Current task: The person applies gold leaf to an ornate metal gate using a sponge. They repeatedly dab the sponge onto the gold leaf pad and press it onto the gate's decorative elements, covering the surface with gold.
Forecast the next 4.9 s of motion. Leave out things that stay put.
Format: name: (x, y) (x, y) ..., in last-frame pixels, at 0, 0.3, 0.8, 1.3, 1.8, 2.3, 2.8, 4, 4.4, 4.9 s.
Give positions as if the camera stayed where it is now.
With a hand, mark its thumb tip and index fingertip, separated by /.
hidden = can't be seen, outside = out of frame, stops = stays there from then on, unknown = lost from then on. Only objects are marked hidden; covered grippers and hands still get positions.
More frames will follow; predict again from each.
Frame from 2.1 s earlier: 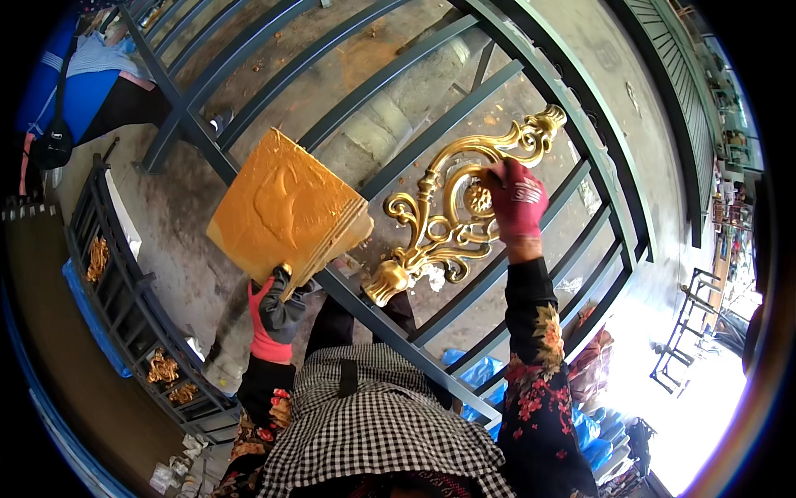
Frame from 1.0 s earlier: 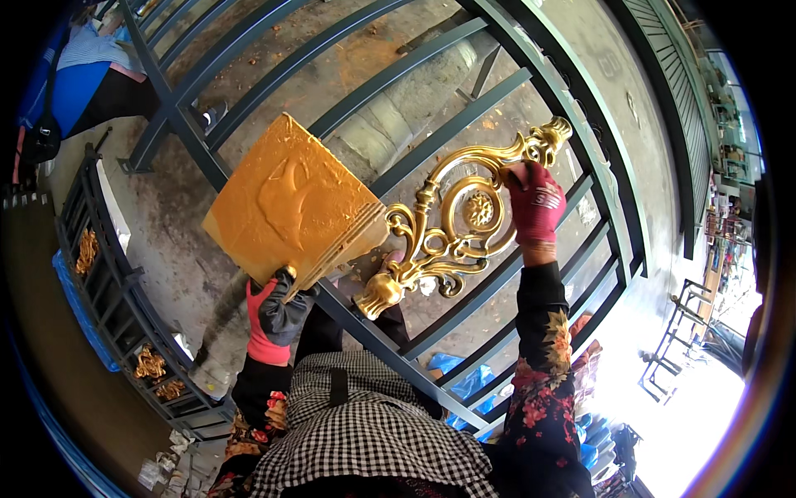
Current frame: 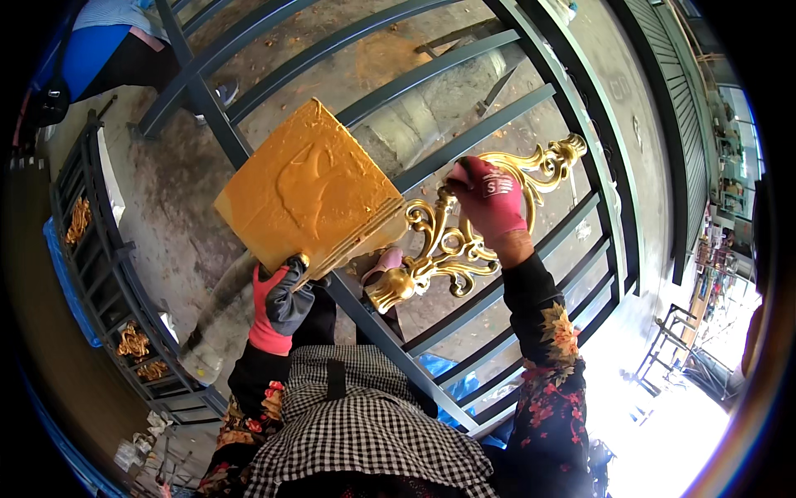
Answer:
cardboard pad coated in gold paint: (308, 193) (305, 198) (298, 202) (291, 208) (297, 206) (309, 204) (311, 199) (318, 200) (318, 196) (314, 202)
small gold-stained sponge: (453, 178) (438, 186) (446, 183) (444, 190) (469, 195) (476, 187) (493, 172) (457, 215) (461, 212) (462, 211)
left hand: (291, 262)/(296, 246) (288, 265)/(292, 249) (288, 273)/(285, 255) (281, 277)/(278, 252) (284, 280)/(280, 251) (299, 277)/(293, 253) (285, 271)/(288, 254) (300, 269)/(299, 252) stops
right hand: (453, 177)/(464, 165) (439, 190)/(447, 178) (445, 186)/(451, 177) (451, 189)/(450, 178) (466, 196)/(477, 187) (478, 182)/(492, 181) (501, 160)/(503, 173) (454, 210)/(467, 214) (454, 215)/(466, 212) (461, 219)/(467, 203)

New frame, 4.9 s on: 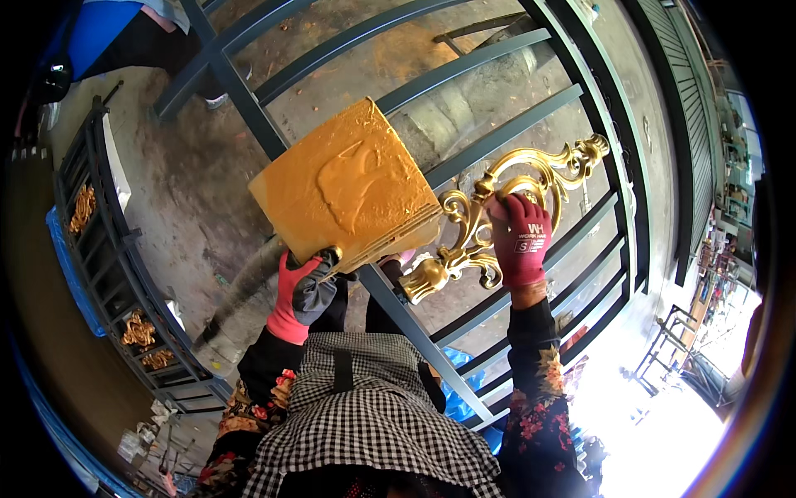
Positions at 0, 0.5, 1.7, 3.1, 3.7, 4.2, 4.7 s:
cardboard pad coated in gold paint: (346, 189) (341, 192) (343, 198) (331, 201) (308, 200) stops
small gold-stained sponge: (495, 205) (507, 187) (519, 171) (479, 208) (456, 199) stops
left hand: (328, 261)/(327, 243) (327, 264)/(323, 245) (323, 267)/(325, 252) (315, 271)/(319, 258) (303, 271)/(298, 254) (299, 271)/(296, 258) (298, 271)/(295, 259)
right hand: (493, 213)/(501, 197) (500, 195)/(504, 182) (511, 179)/(518, 165) (483, 213)/(494, 194) (449, 198)/(466, 191) (457, 194)/(471, 180) (459, 200)/(469, 185)

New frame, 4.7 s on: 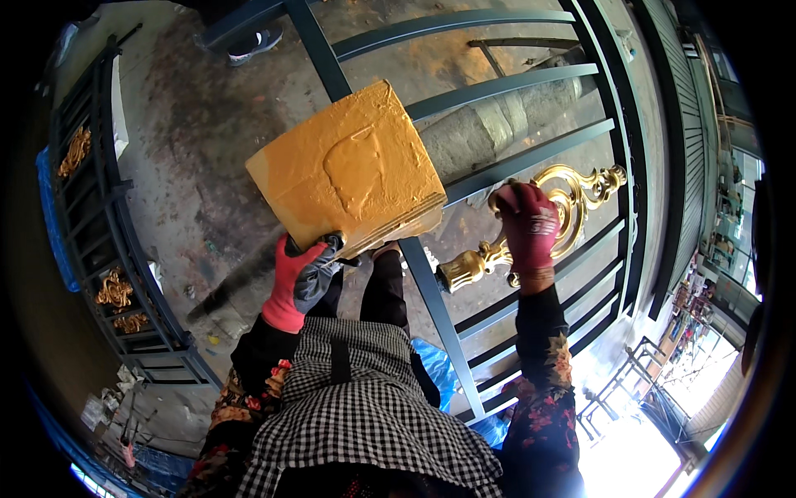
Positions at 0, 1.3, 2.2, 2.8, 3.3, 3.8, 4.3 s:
cardboard pad coated in gold paint: (348, 169) (372, 172) (359, 181) (366, 178) (377, 181) (371, 181) (374, 188)
small gold-stained sponge: (501, 199) (504, 203) (504, 230) (502, 203) (519, 221) (508, 230) (505, 241)
left hand: (329, 247)/(326, 233) (342, 245)/(337, 227) (338, 254)/(337, 242) (337, 251)/(336, 234) (344, 251)/(347, 238) (340, 248)/(343, 233) (335, 250)/(341, 234)
right hand: (500, 200)/(512, 188) (515, 214)/(523, 205) (504, 229)/(510, 217) (501, 210)/(507, 198) (517, 225)/(523, 217) (508, 229)/(514, 230) (501, 244)/(507, 241)

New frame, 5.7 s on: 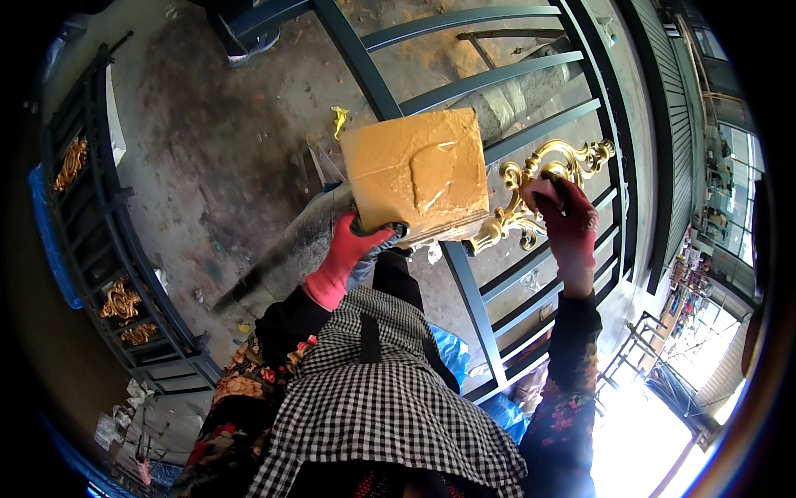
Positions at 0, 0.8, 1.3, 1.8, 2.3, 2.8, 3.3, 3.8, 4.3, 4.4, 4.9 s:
cardboard pad coated in gold paint: (415, 174) (422, 151) (395, 147) (402, 143) (431, 150) (464, 158) (460, 165) (472, 159) (474, 155) stops
small gold-stained sponge: (536, 192) (503, 209) (503, 214) (508, 222) (503, 236) (498, 234) (495, 238) (486, 236) (487, 235) (490, 241) (512, 216)
left hand: (394, 228)/(392, 212) (402, 211)/(400, 197) (379, 206)/(379, 193) (384, 202)/(383, 188) (405, 211)/(406, 197) (426, 211)/(427, 197) (422, 214)/(421, 196) (435, 205)/(434, 192) (435, 199)/(437, 184) (439, 198)/(439, 184) (441, 205)/(444, 197)
right hand: (535, 201)/(546, 183) (503, 215)/(507, 202) (510, 215)/(511, 211) (510, 225)/(514, 216) (504, 240)/(518, 230) (493, 242)/(512, 237) (490, 240)/(507, 239) (481, 237)/(492, 244) (486, 239)/(494, 244) (489, 242)/(499, 246) (513, 221)/(518, 218)

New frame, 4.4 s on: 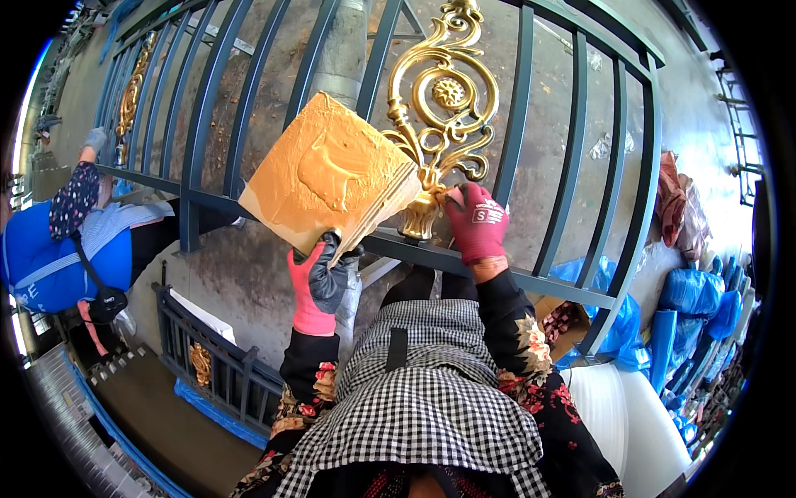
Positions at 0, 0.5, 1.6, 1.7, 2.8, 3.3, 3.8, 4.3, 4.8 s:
cardboard pad coated in gold paint: (328, 177) (326, 176) (349, 175) (344, 177) (322, 185) stops
small gold-stained sponge: (449, 197) (439, 160) (369, 192) (371, 180) (481, 133) (459, 130) (460, 127) (472, 100) (480, 95)
left hand: (326, 239)/(328, 224) (334, 240)/(337, 230) (355, 239)/(359, 228) (357, 242)/(360, 230) (330, 241)/(330, 229) (337, 243)/(332, 229) stops
right hand: (448, 199)/(462, 191) (444, 162)/(446, 155) (376, 198)/(374, 178) (377, 191)/(376, 171) (484, 130)/(485, 120) (465, 133)/(468, 121) (457, 134)/(461, 124) (468, 108)/(474, 101) (480, 105)/(481, 99)

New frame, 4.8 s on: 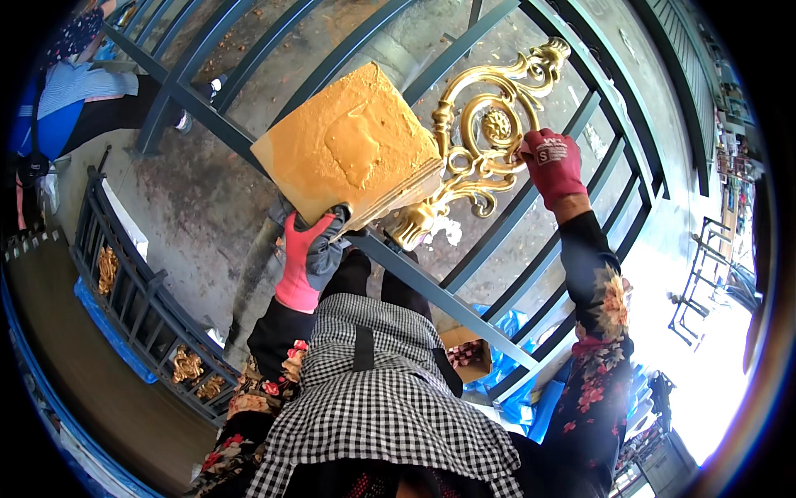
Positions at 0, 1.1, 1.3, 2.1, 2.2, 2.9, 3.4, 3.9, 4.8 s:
cardboard pad coated in gold paint: (348, 149) (369, 148) (367, 146) (356, 143) (356, 146) (358, 148) (358, 156) (360, 156) (340, 148)
small gold-stained sponge: (525, 148) (496, 198) (494, 206) (489, 201) (484, 193) (499, 197) (476, 216) (501, 210) (486, 191)
right hand: (519, 156)/(523, 152) (496, 194)/(507, 201) (492, 204)/(502, 212) (485, 201)/(498, 201) (482, 196)/(494, 196) (494, 203)/(504, 195) (488, 231)/(487, 219) (500, 221)/(499, 209) (483, 199)/(485, 192)

